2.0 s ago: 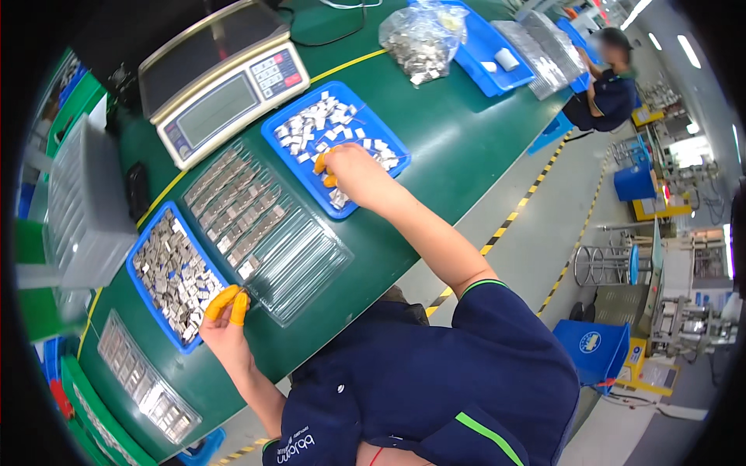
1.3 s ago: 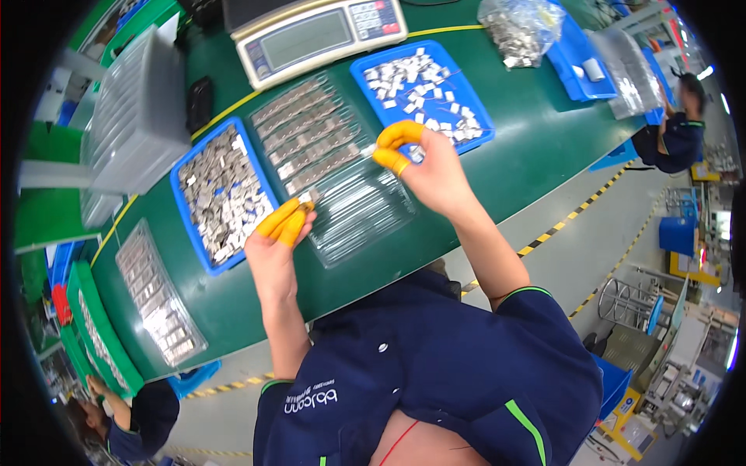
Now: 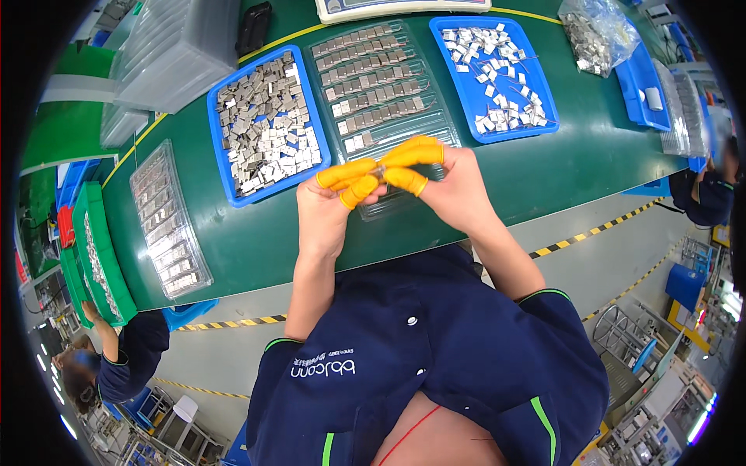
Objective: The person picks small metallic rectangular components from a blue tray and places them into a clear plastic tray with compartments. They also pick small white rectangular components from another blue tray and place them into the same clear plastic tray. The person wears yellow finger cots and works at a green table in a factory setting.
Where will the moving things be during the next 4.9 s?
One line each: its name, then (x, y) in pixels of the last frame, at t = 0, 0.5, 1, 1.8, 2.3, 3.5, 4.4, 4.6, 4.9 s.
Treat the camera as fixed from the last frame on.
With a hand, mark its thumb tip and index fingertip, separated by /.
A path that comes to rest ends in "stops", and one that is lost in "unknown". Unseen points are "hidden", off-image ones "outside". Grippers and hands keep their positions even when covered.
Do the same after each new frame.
small metal shell: (378, 171) (378, 137) stops
small metal shell: hidden hidden (307, 124) (364, 140) (383, 151) (406, 170) (387, 134) stops
small white component: hidden hidden hidden (440, 102) (394, 152) (410, 169) hidden hidden hidden
left hand: (370, 183)/(369, 158) (296, 161)/(286, 143) (308, 133)/(301, 121) (353, 153)/(351, 134) (372, 165)/(368, 147) (394, 181)/(397, 164) (300, 136)/(288, 122) (296, 135)/(284, 126) (284, 127)/(272, 122)
right hand: (390, 178)/(388, 162) (395, 143)/(389, 135) (486, 89)/(495, 79) (441, 114)/(440, 91) (401, 159)/(397, 141) (410, 174)/(406, 165) (465, 95)/(469, 85) (515, 95)/(518, 85) (518, 96)/(520, 90)

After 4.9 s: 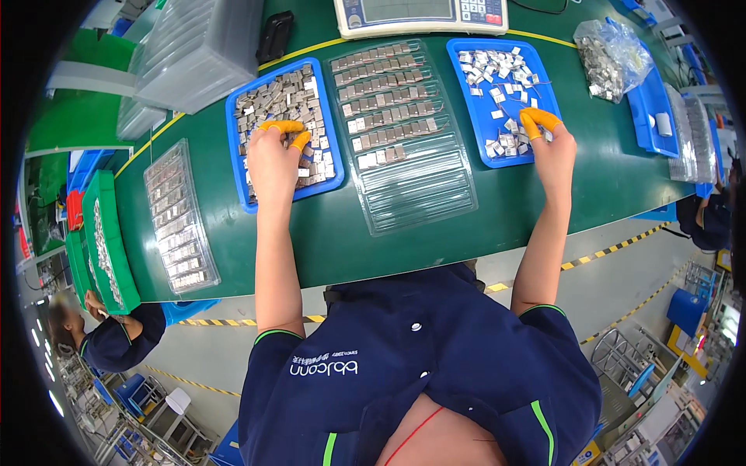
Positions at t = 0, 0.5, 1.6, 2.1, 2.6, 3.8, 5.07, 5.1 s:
small metal shell: hidden hidden (391, 169) (416, 209) (403, 174) (408, 149) stops
small white component: hidden (493, 117) (398, 163) (421, 209) hidden hidden hidden hidden
left hand: (298, 138)/(287, 132) (310, 141)/(300, 124) (384, 181)/(377, 162) (404, 219)/(401, 198) (393, 187)/(389, 163) (302, 110)/(292, 89) (301, 155)/(292, 138) (311, 157)/(303, 139)
right hand: (528, 120)/(530, 113) (509, 120)/(504, 110) (411, 167)/(411, 149) (425, 211)/(422, 189) (417, 175)/(416, 162) (535, 136)/(539, 127) (496, 124)/(502, 108) (488, 127)/(495, 109)

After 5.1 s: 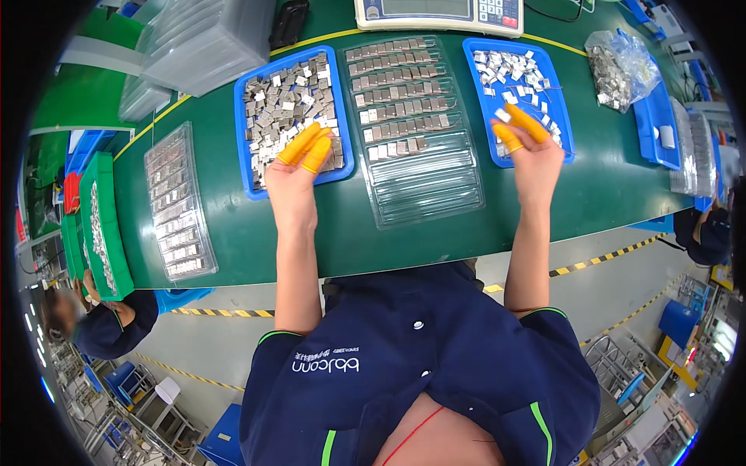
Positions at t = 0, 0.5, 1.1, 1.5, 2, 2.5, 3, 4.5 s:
small metal shell: (325, 127) (401, 163) (414, 178) (412, 171) (424, 188) (440, 204) (432, 162) (429, 144)
small white component: (502, 115) (413, 163) (426, 185) (437, 168) (433, 188) (444, 204) hidden hidden
left hand: (322, 145)/(313, 126) (397, 172)/(376, 134) (402, 184)/(410, 174) (399, 177)/(405, 163) (410, 193)/(415, 181) (427, 204)/(439, 200) (408, 181)/(415, 182) (420, 210)/(427, 201)
right hand: (501, 128)/(508, 110) (422, 169)/(419, 150) (439, 183)/(430, 170) (444, 177)/(445, 158) (440, 197)/(440, 182) (442, 208)/(441, 191) (440, 172)/(440, 160) (456, 150)/(452, 135)

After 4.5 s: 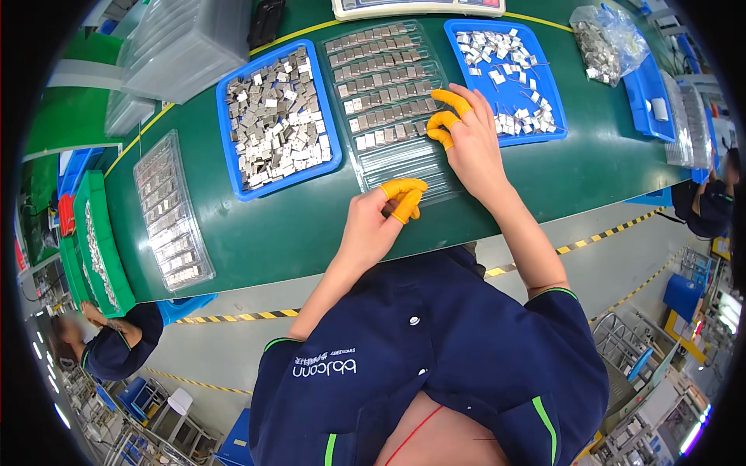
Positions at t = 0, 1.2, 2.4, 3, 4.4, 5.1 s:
small metal shell: hidden hidden (280, 117) (351, 127) (407, 198) (426, 127)
small white wired component: hidden hidden (523, 89) (424, 132) (412, 198) hidden
left hand: (413, 197)/(419, 187) (306, 146)/(297, 125) (285, 129)/(273, 116) (352, 141)/(343, 120) (398, 206)/(396, 188) (434, 177)/(423, 143)
right hand: (446, 133)/(440, 118) (445, 134)/(425, 114) (526, 99)/(533, 88) (431, 141)/(433, 121) (414, 203)/(409, 188) (443, 133)/(435, 120)

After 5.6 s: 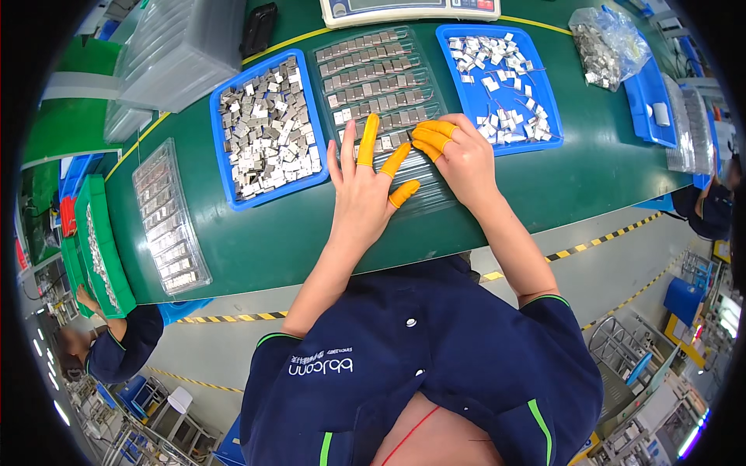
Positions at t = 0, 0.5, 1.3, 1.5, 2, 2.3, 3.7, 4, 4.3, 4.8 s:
small metal shell: hidden hidden hidden hidden (279, 134) (285, 116) (408, 196) (410, 179) (426, 134) (421, 134)
small white wired component: hidden hidden (512, 100) (515, 101) (486, 106) (476, 112) (417, 194) hidden hidden hidden
left hand: (415, 182)/(405, 149) (335, 175)/(331, 156) (277, 144)/(267, 135) (286, 145)/(274, 137) (285, 140)/(274, 137) (273, 118)/(280, 112) (394, 196)/(400, 182) (400, 189)/(400, 170) (378, 185)/(380, 168) (321, 178)/(314, 163)
right hand: (433, 146)/(423, 133) (495, 123)/(499, 105) (516, 109)/(520, 99) (509, 107)/(514, 94) (492, 116)/(493, 105) (480, 120)/(481, 106) (413, 197)/(403, 173) (421, 180)/(419, 165) (443, 139)/(444, 128) (453, 130)/(447, 116)

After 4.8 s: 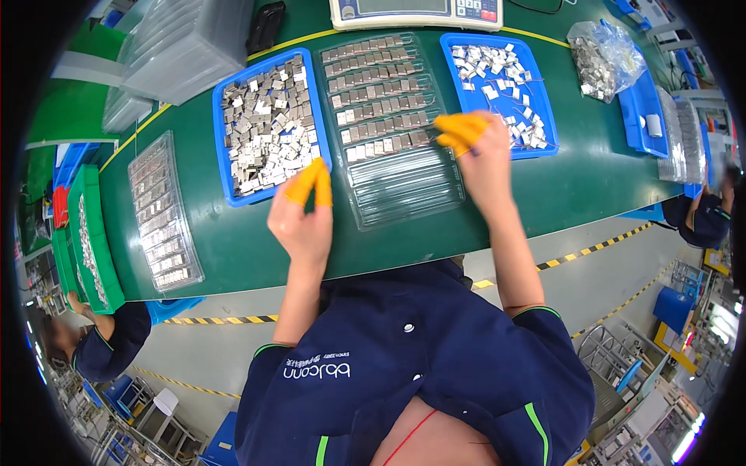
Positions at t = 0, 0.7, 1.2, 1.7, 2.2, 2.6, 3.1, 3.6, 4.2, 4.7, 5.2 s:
small metal shell: hidden hidden hidden (363, 146) (394, 162) (408, 186) (406, 184) (411, 207) (387, 177) (381, 172) (413, 192)
small white wired component: hidden (497, 94) (526, 113) (459, 135) (412, 159) (416, 188) (413, 183) (417, 207) hidden hidden hidden
left hand: (322, 177)/(317, 161) (266, 137)/(258, 121) (282, 124)/(268, 118) (356, 157)/(353, 136) (387, 175)/(385, 154) (396, 192)/(394, 173) (395, 191)/(394, 175) (397, 205)/(399, 190) (392, 181)/(396, 186) (378, 176)/(384, 176) (402, 189)/(405, 190)
right hand: (454, 136)/(449, 121) (495, 99)/(504, 91) (526, 113)/(528, 103) (464, 142)/(461, 122) (419, 166)/(417, 155) (423, 187)/(421, 179) (422, 183)/(418, 175) (416, 210)/(408, 192) (429, 183)/(430, 166) (421, 192)/(426, 170) (431, 188)/(416, 183)

